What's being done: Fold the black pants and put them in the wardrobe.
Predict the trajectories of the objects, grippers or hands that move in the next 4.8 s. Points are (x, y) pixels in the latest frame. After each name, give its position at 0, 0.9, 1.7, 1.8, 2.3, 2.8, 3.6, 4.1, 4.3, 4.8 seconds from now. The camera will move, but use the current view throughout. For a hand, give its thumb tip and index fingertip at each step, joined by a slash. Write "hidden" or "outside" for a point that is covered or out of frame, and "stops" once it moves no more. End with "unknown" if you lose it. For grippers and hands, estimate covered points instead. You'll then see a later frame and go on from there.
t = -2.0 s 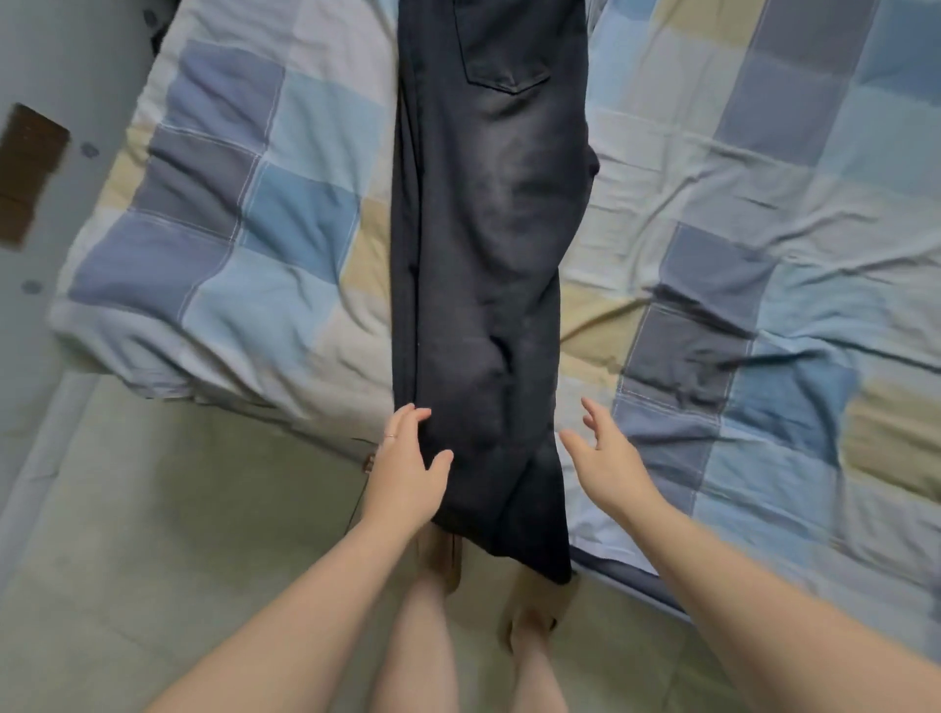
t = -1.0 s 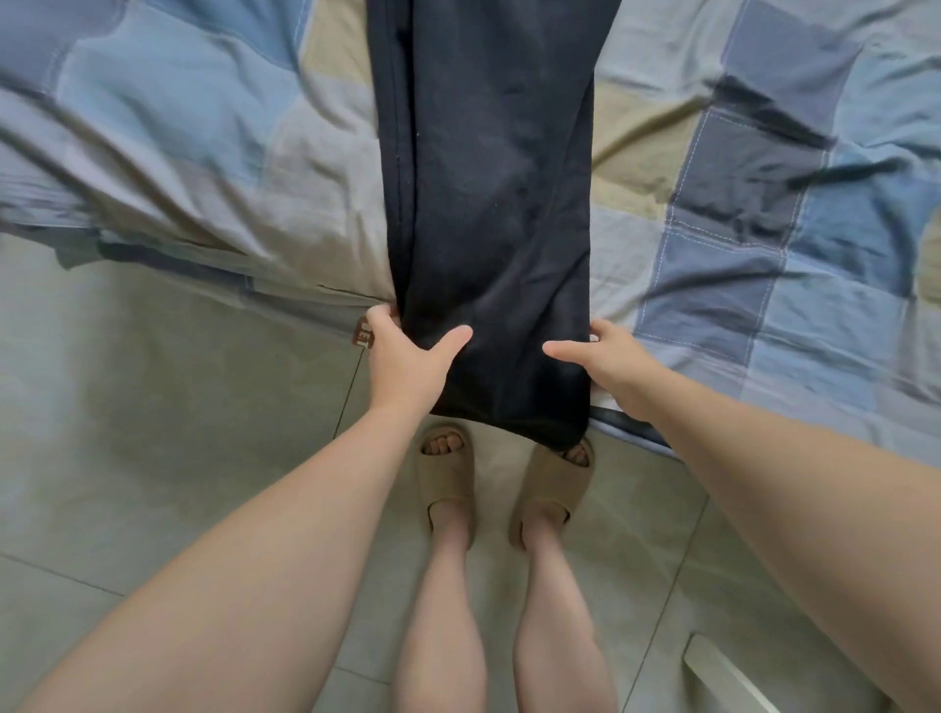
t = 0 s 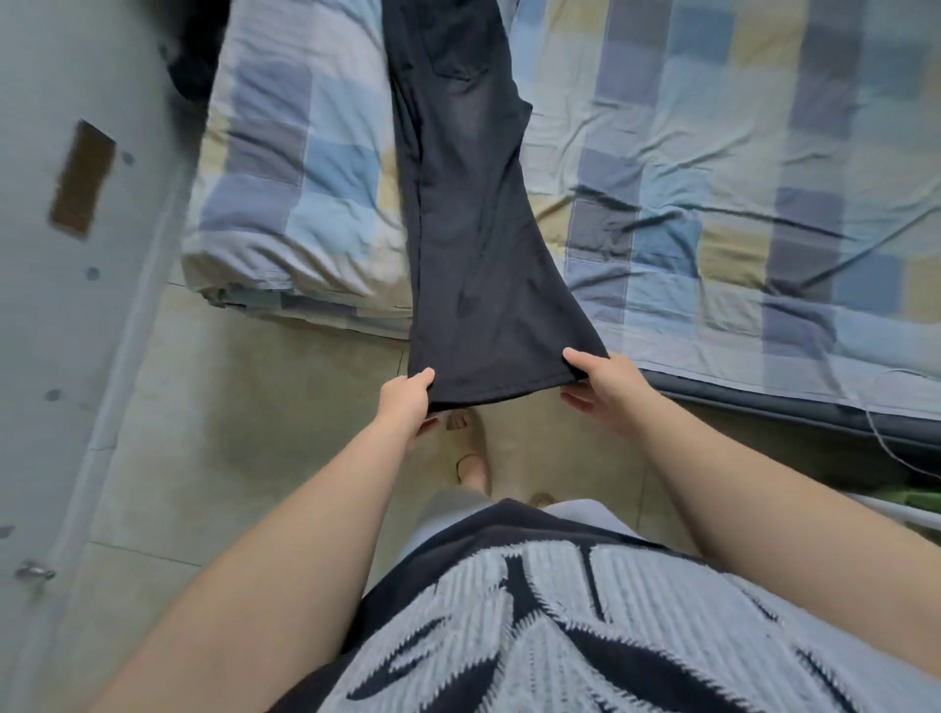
black pants: (473, 206) (537, 402) (475, 190) (462, 164) (462, 168) (464, 175) (466, 183) (477, 221) (480, 237) (487, 178)
left hand: (431, 373)/(431, 381) (479, 600)/(480, 619) (396, 189)/(406, 197) (383, 137)/(392, 145) (400, 44)/(413, 58) (440, 161)/(435, 163) (445, 257)/(424, 279) (457, 293)/(432, 322) (454, 309)/(434, 334) (423, 178)/(439, 185)
right hand: (560, 355)/(565, 355) (635, 577)/(629, 573) (572, 155)/(561, 175) (557, 101)/(547, 121) (519, 42)/(512, 53) (515, 151)/(512, 163) (510, 253)/(520, 275) (528, 294)/(535, 306) (532, 308)/(542, 325) (564, 194)/(563, 202)

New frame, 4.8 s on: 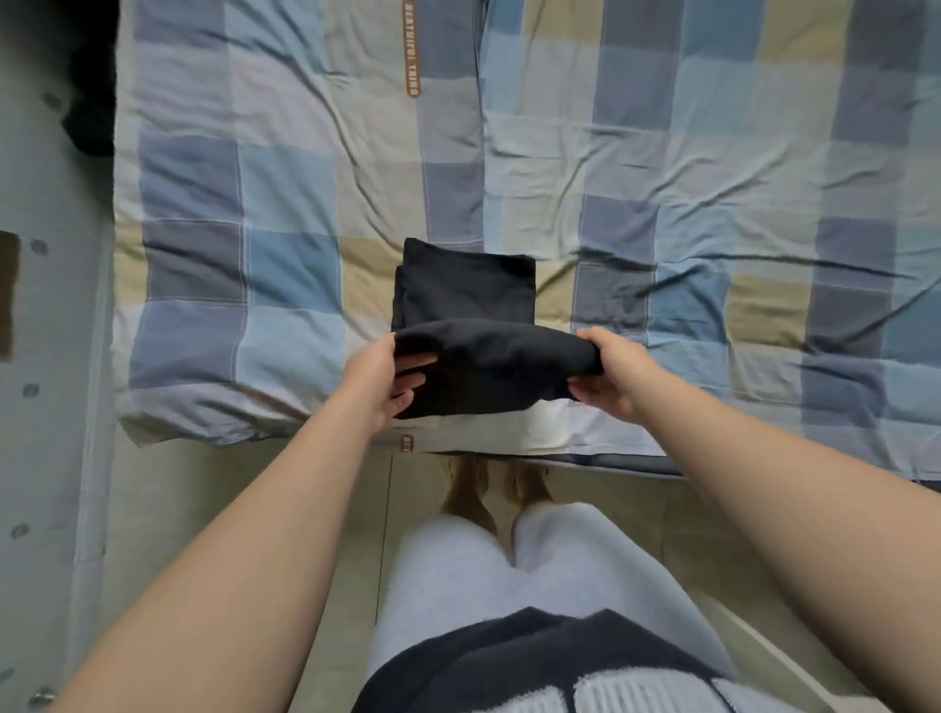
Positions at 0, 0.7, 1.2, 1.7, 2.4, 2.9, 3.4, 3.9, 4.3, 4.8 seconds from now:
black pants: (478, 335) (469, 318) (470, 317) (473, 317) (466, 409) (717, 513) outside hidden hidden outside
left hand: (399, 342)/(419, 340) (475, 328)/(459, 284) (446, 301)/(399, 303) (454, 322)/(422, 312) (425, 396)/(415, 412) (636, 452)/(624, 419) outside unknown
right hand: (574, 338)/(572, 345) (495, 336)/(516, 305) (520, 327)/(542, 311) (516, 335)/(529, 321) (526, 430)/(512, 438) (798, 606)/(850, 558) unknown

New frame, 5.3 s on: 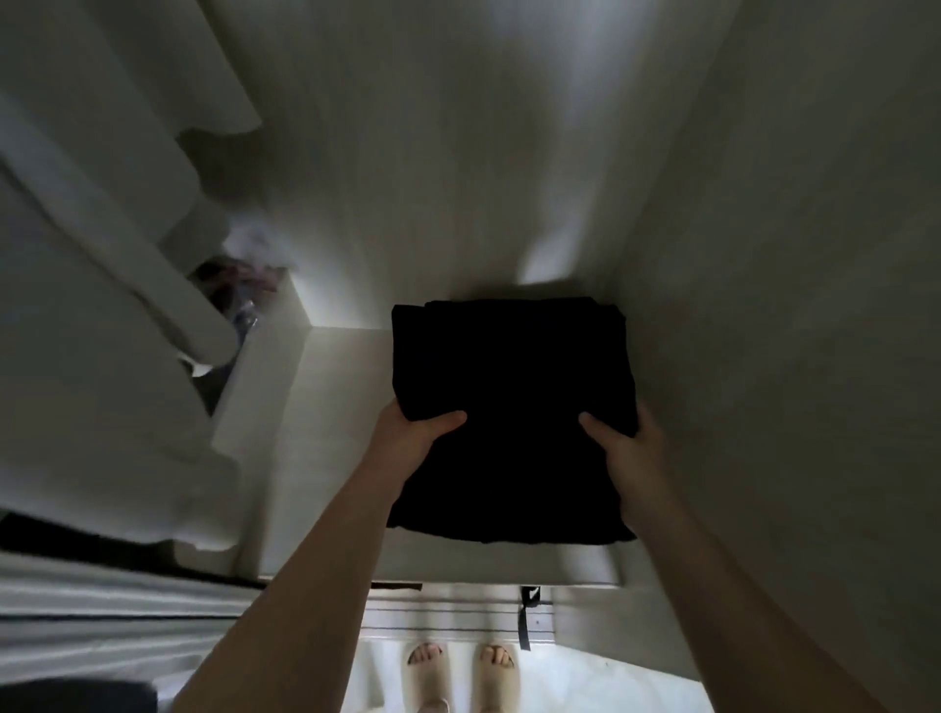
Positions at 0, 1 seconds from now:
black pants: (512, 419) (533, 355)
left hand: (468, 418)/(446, 392) (513, 345)/(500, 316)
right hand: (576, 419)/(595, 389) (567, 360)/(589, 331)

